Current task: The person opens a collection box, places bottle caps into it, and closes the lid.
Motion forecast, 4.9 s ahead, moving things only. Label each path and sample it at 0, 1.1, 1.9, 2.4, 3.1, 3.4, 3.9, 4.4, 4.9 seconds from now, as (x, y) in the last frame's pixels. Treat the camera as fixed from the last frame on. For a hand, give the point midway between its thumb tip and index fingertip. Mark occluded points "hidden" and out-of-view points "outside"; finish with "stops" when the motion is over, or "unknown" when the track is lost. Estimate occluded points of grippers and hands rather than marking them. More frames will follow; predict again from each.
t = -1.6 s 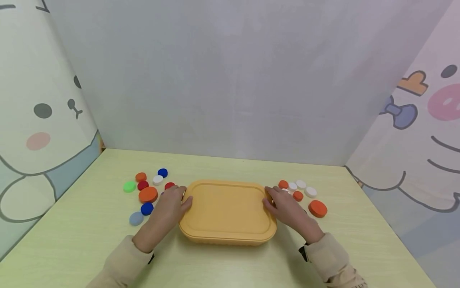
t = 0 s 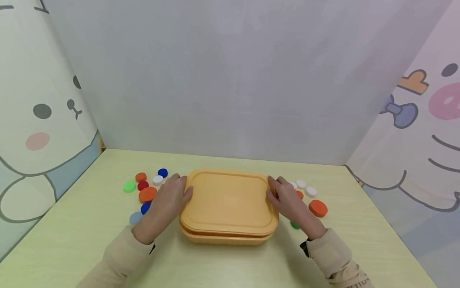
yellow-orange plastic box lid: (229, 201) (233, 161) (232, 154) (231, 160) (229, 167) (228, 169) stops
left hand: (188, 189) (192, 147) (193, 146) (196, 157) (197, 168) (196, 174) (198, 178) (197, 181) (198, 186)
right hand: (268, 186) (275, 150) (271, 150) (266, 162) (262, 172) (261, 177) (259, 185) (256, 192) (257, 193)

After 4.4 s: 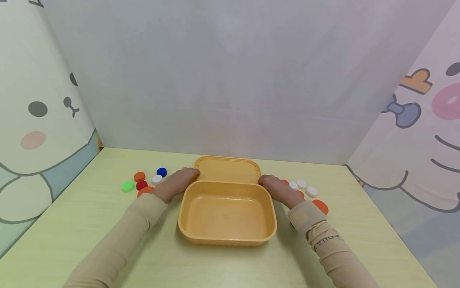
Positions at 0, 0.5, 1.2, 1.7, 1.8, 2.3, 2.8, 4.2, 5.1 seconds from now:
black bottle cap: (288, 202) (288, 202) (288, 202) (288, 202) (288, 202) (288, 202) (289, 200) (288, 195) (265, 188)
left hand: (197, 181) (198, 186) (191, 174) (189, 177) (189, 180) (190, 191) stops
right hand: (257, 192) (257, 193) (271, 184) (286, 188) (288, 189) (292, 199) (292, 204) (291, 200) (267, 193)

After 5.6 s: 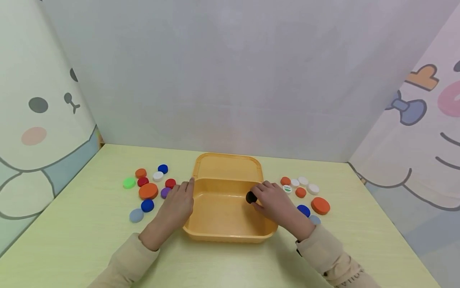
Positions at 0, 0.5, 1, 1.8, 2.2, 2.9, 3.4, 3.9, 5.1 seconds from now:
black bottle cap: (251, 197) (247, 204) stops
white bottle cap with green logo: (287, 189) (287, 189) (287, 189) hidden hidden (287, 189) (287, 189) (287, 189) (265, 186)
right hand: (253, 202) (249, 208) (248, 211) (261, 192) (275, 187) (289, 191) (290, 193) (288, 194) (267, 190)

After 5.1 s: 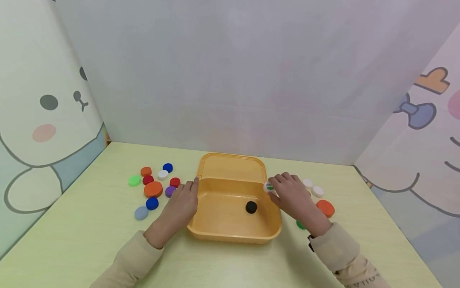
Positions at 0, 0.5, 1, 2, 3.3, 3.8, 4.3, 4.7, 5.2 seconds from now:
white bottle cap with green logo: (269, 187) (254, 206) (251, 213) (250, 217) stops
right hand: (271, 191) (255, 211) (252, 218) (252, 221) (290, 204) (306, 213) (312, 218) stops

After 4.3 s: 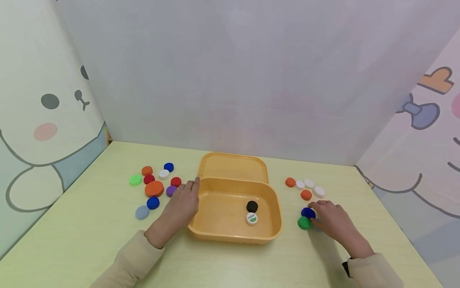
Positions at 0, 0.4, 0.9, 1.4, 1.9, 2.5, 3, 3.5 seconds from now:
dark blue bottle cap: (308, 213) (308, 213) (308, 214) (307, 210) (297, 201) (278, 199) (268, 206) (267, 208)
right hand: (313, 219) (314, 221) (313, 221) (311, 216) (301, 207) (281, 206) (270, 212) (270, 213)

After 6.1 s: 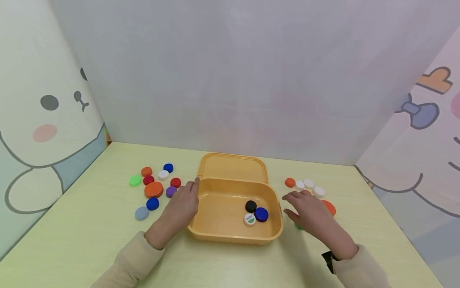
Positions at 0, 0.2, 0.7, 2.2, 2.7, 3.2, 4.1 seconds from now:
dark green bottle cap: (298, 226) (298, 226) (302, 222) (301, 214) (291, 201) (268, 201) (242, 205)
right hand: (286, 209) (292, 213) (301, 224) (307, 221) (296, 207) (272, 208) (245, 211)

